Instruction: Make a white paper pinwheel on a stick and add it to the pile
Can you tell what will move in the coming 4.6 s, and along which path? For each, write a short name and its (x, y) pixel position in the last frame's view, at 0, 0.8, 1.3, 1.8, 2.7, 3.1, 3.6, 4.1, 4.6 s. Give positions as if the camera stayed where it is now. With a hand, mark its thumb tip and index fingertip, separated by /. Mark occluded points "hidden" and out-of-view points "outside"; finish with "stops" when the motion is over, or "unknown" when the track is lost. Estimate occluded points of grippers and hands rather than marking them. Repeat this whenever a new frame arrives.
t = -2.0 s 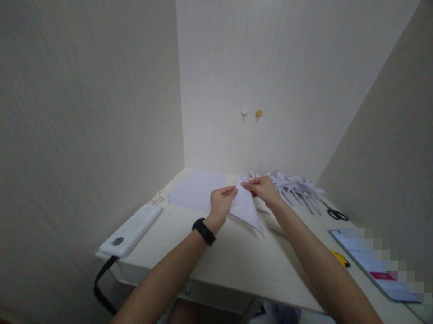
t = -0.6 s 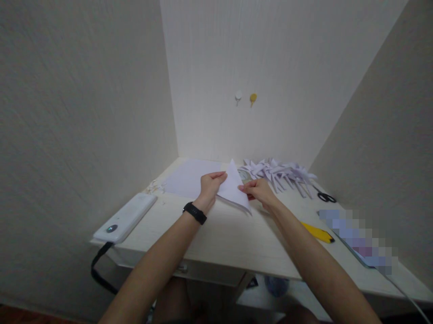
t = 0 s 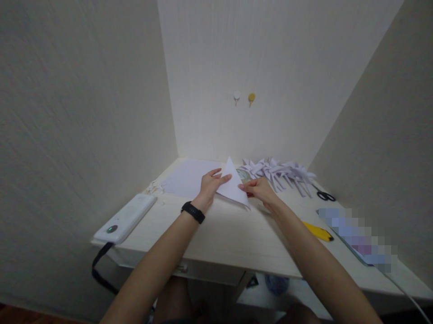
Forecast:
folded white paper triangle: (231, 185) (228, 183) (225, 182) (223, 181) (222, 180) (222, 179) (221, 178) stops
left hand: (232, 175)/(224, 170) (232, 176)/(227, 179) (228, 173)/(224, 176) (225, 172)/(222, 175) (223, 172)/(220, 175) (224, 171)/(220, 174) (223, 170)/(219, 173) stops
right hand: (237, 187)/(240, 190) (237, 188)/(242, 191) (235, 191)/(240, 196) (234, 192)/(239, 199) (236, 195)/(240, 197) stops

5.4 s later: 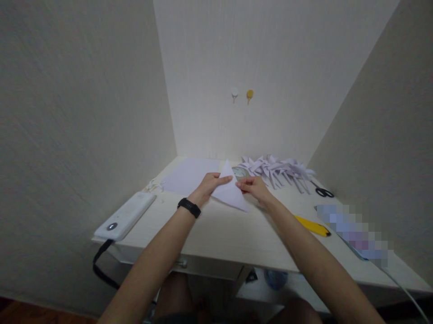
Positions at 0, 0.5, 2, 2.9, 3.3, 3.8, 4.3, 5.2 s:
folded white paper triangle: (229, 191) (230, 201) (235, 205) (240, 206) (242, 216) (241, 218) (244, 206) (244, 221)
left hand: (234, 180)/(231, 182) (226, 170)/(226, 178) (234, 197)/(232, 198) (223, 187)/(223, 187) (241, 207)/(237, 209) (234, 211)/(227, 212) (239, 207)/(236, 208) (250, 236)/(253, 215)
right hand: (235, 184)/(237, 187) (236, 193)/(236, 194) (246, 195)/(248, 196) (253, 197)/(255, 198) (268, 206)/(268, 206) (277, 203)/(278, 203) (256, 212)/(261, 201) (266, 196)/(265, 190)

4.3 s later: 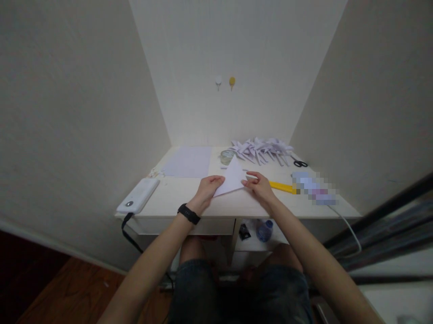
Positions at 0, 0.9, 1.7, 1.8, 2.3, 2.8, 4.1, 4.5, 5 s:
folded white paper triangle: (232, 178) (234, 191) stops
yellow utility knife: (279, 186) (279, 186) (271, 186) (269, 188) (265, 187) (263, 188) stops
left hand: (227, 179)/(225, 180) (238, 200)/(240, 185) (234, 190)/(236, 181) (234, 189)/(236, 181) (232, 188)/(233, 176) (232, 188)/(235, 177) (237, 192)/(241, 186) (237, 192)/(239, 184) (237, 191)/(238, 183)
right hand: (241, 181)/(246, 174) (249, 169)/(249, 165) (275, 186)/(269, 182) (274, 185)/(267, 183) (271, 185)/(263, 185) (270, 185)/(263, 187) (265, 196)/(259, 190) (249, 190)/(254, 191) (250, 192)/(254, 193)

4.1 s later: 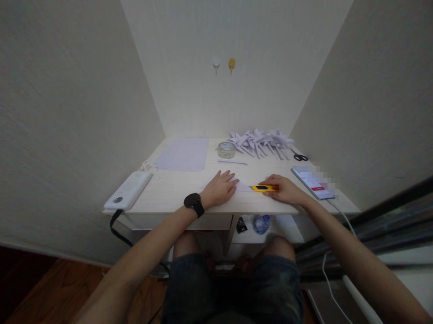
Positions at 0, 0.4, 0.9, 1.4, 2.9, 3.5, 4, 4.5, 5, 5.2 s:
folded white paper triangle: (230, 186) (230, 186) (229, 185) (229, 185) (228, 186) (228, 186) (228, 184) (228, 183) (216, 164) (217, 169)
yellow utility knife: (265, 188) (263, 187) (263, 187) (262, 187) (264, 186) (268, 187) (278, 187) (280, 185) (280, 180) (267, 185)
left hand: (235, 188)/(239, 182) (234, 187)/(236, 179) (234, 187)/(236, 177) (234, 187)/(237, 177) (233, 186)/(237, 177) (234, 187)/(237, 178) (237, 190)/(236, 173) (224, 190)/(227, 190) (212, 160)/(211, 166) (215, 166)/(211, 172)
right hand: (264, 192)/(258, 185) (247, 185)/(252, 186) (248, 187)/(253, 188) (248, 189)/(251, 188) (258, 189)/(254, 186) (263, 189)/(258, 187) (273, 189)/(268, 187) (273, 185)/(269, 184) (273, 181)/(272, 177) (259, 185)/(258, 181)

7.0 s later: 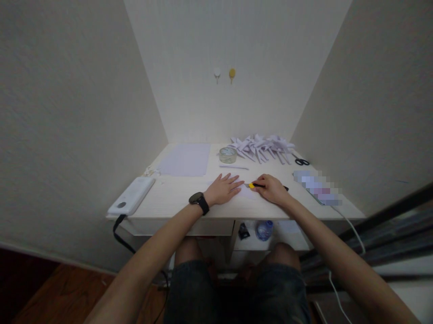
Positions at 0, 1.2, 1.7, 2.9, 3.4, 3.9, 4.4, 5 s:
right hand: (253, 188)/(251, 185) (244, 188)/(250, 185) (243, 190)/(251, 186) (260, 193)/(256, 190) (261, 194)/(259, 191) (258, 195)/(257, 191) (248, 191)/(255, 193) (249, 193)/(256, 194)

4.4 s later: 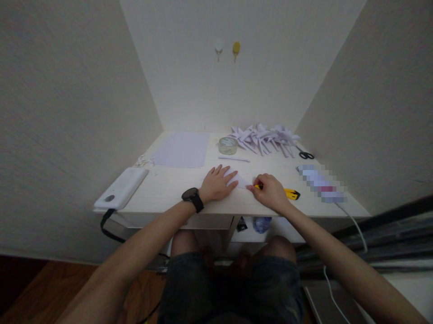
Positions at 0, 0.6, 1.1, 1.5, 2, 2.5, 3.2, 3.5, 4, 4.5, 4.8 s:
yellow utility knife: (268, 189) (266, 189) (265, 186) (265, 183) (272, 185) (285, 188) stops
right hand: (248, 186)/(256, 188) (250, 188)/(256, 189) (254, 183)/(255, 187) (254, 182)/(254, 185) (262, 185)/(262, 188) (274, 187)/(274, 190) (254, 170)/(251, 168) (231, 163)/(233, 163) (234, 171)/(235, 165) (225, 184)/(221, 181) (238, 199)/(232, 185)

